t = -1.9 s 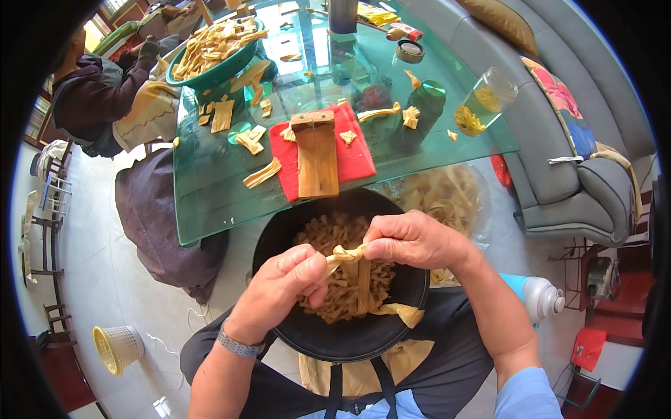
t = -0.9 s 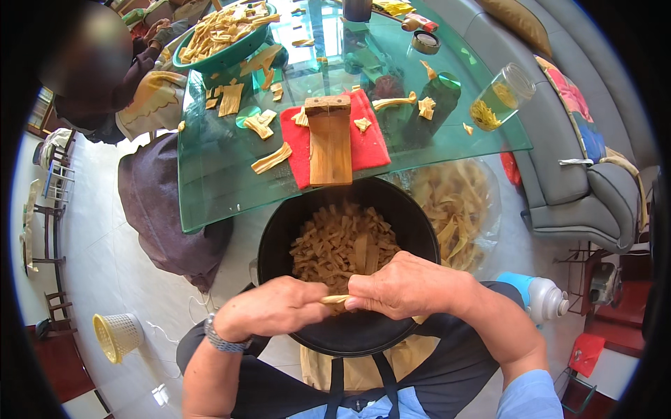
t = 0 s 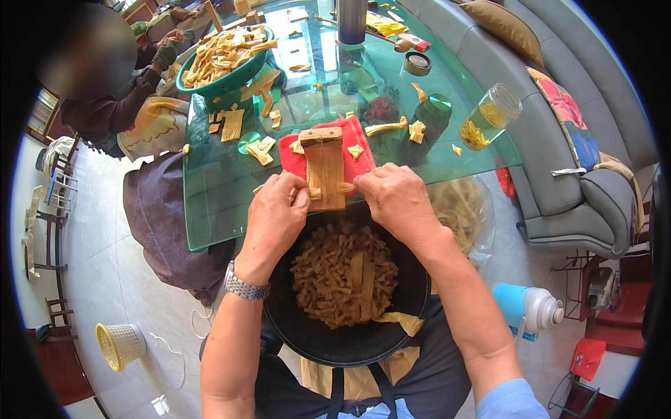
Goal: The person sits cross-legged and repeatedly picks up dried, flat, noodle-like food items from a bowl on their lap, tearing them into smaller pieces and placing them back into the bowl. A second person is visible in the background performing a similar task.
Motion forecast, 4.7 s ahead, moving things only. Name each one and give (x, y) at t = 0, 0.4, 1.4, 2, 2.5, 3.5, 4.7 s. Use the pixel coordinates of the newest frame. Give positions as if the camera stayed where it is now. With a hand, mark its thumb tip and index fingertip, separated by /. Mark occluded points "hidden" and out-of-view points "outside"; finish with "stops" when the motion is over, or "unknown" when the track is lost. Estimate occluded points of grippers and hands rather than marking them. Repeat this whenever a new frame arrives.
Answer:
long pale yellow tofu skin strip: (345, 189) (307, 280) (338, 246) (330, 245) (331, 243) (324, 240) (321, 259)
left hand: (308, 191)/(301, 190) (323, 234)/(345, 241) (346, 257)/(349, 262) (316, 251)/(322, 241) (327, 252)/(329, 243) (307, 241)/(302, 219) (301, 263)/(311, 262)
right hand: (366, 192)/(364, 188) (332, 270)/(324, 265) (338, 230)/(352, 234) (317, 247)/(336, 257) (338, 240)/(339, 245) (339, 244)/(342, 247) (341, 272)/(354, 265)

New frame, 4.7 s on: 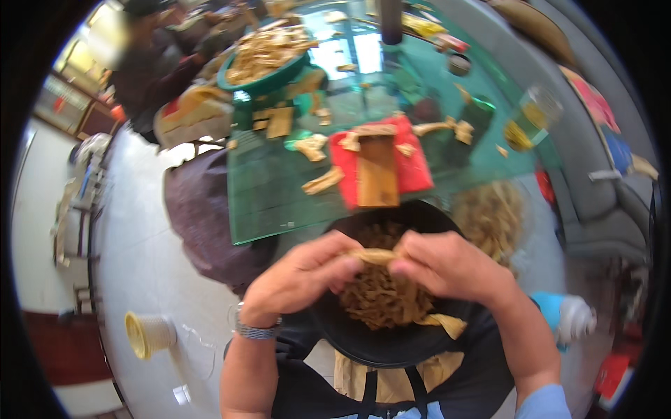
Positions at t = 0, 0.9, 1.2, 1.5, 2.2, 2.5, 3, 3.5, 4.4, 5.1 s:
long pale yellow tofu skin strip: (375, 256) (389, 214) (432, 217) (412, 197) (387, 254) (389, 236) (380, 228) (462, 251) (382, 252) (380, 220)
left hand: (356, 259)/(364, 259) (360, 199)/(355, 214) (376, 208)/(408, 228) (401, 223)/(411, 213) (377, 244)/(391, 219) (377, 244)/(384, 233) (376, 229)/(382, 210) (363, 221)/(373, 209) (376, 265)/(379, 252) (359, 221)/(361, 224)
right hand: (395, 270)/(407, 264) (408, 214)/(406, 210) (378, 289)/(361, 278) (377, 302)/(371, 289) (393, 234)/(394, 251) (376, 248)/(393, 242) (392, 228)/(388, 228) (377, 237)/(369, 247) (392, 254)/(405, 246) (412, 225)/(400, 212)

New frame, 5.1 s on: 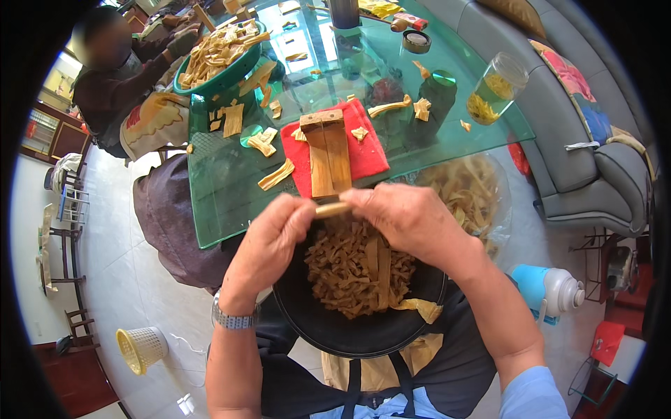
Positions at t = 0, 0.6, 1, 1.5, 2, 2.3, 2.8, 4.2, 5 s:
long pale yellow tofu skin strip: (331, 209) (340, 204) (333, 178) (345, 235) (341, 246) (330, 232) (330, 242) (420, 229) (354, 294)
left hand: (310, 213)/(313, 215) (314, 189)/(308, 214) (312, 201)/(340, 204) (353, 256)/(356, 259) (332, 239)/(335, 225) (321, 234)/(332, 197) (343, 238)/(340, 192) (359, 306)/(354, 301) (357, 312)/(340, 309)
right hand: (365, 211)/(351, 199) (360, 199)/(358, 196) (323, 301)/(312, 295) (341, 217)/(348, 218) (336, 233)/(350, 244) (335, 231)/(340, 217) (330, 218)/(309, 222) (358, 299)/(372, 290) (370, 302)/(397, 299)

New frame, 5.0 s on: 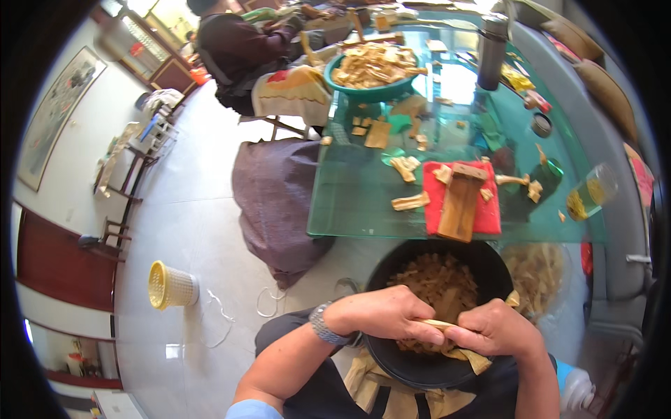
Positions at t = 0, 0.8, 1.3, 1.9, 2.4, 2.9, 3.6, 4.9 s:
long pale yellow tofu skin strip: (438, 326) (460, 214) (452, 250) (443, 273) (470, 268) (453, 268) (454, 259) (417, 292)
left hand: (436, 341)/(418, 334) (444, 209)/(444, 206) (436, 224)/(444, 242) (471, 232)/(481, 232) (470, 269)/(463, 288) (450, 262)/(456, 252) (445, 266)/(464, 234) (435, 310)/(438, 297)
right hand: (451, 335)/(469, 341) (478, 223)/(482, 222) (467, 261)/(465, 251) (459, 289)/(463, 273) (478, 248)/(477, 246) (464, 253)/(460, 272) (460, 261)/(460, 246) (429, 294)/(439, 286)

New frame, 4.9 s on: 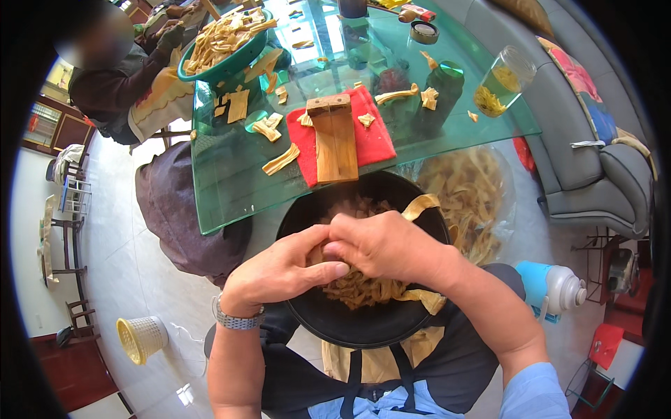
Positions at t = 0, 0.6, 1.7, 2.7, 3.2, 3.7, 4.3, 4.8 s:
long pale yellow tofu skin strip: (319, 255) (337, 280) (330, 202) (351, 233) (345, 232) (339, 213) (326, 226) (321, 224)
left hand: (345, 267)/(347, 251) (330, 285)/(313, 293) (321, 184)/(332, 212) (359, 237)/(362, 236) (334, 223)/(338, 209) (334, 220)/(340, 182) (340, 217)/(339, 187) (296, 200)/(308, 220)
right hand: (332, 253)/(341, 239) (356, 294)/(375, 280) (352, 203)/(355, 195) (344, 211)/(355, 205) (346, 211)/(356, 234) (343, 214)/(354, 209) (342, 209)/(332, 224) (338, 233)/(350, 231)

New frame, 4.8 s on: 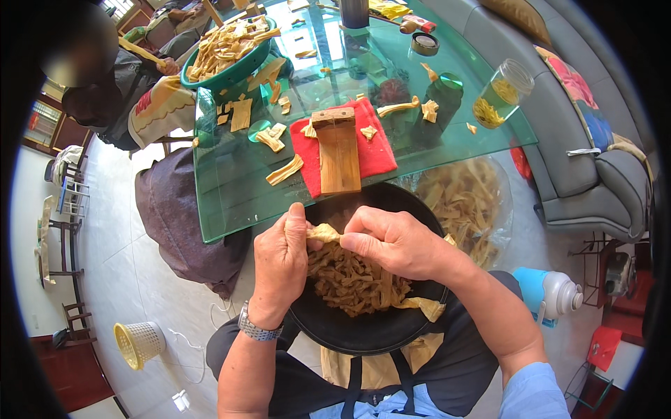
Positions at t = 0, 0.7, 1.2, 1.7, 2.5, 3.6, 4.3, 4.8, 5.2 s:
long pale yellow tofu skin strip: (325, 234) (447, 246) (344, 321) (341, 173) (320, 266) (347, 234) (351, 217) (354, 216) (338, 213)
left hand: (301, 210)/(311, 230) (344, 254)/(347, 241) (344, 334)/(325, 334) (319, 182)/(321, 173) (321, 203)/(351, 220) (335, 238)/(344, 222) (343, 223)/(354, 213) (357, 221)/(356, 219) (304, 200)/(308, 217)
right hand: (342, 242)/(352, 241) (342, 248)/(353, 240) (355, 330)/(380, 318) (372, 178)/(363, 164) (348, 257)/(335, 246) (355, 213)/(365, 227) (357, 216)/(363, 216) (367, 203)/(362, 217) (361, 221)/(368, 221)

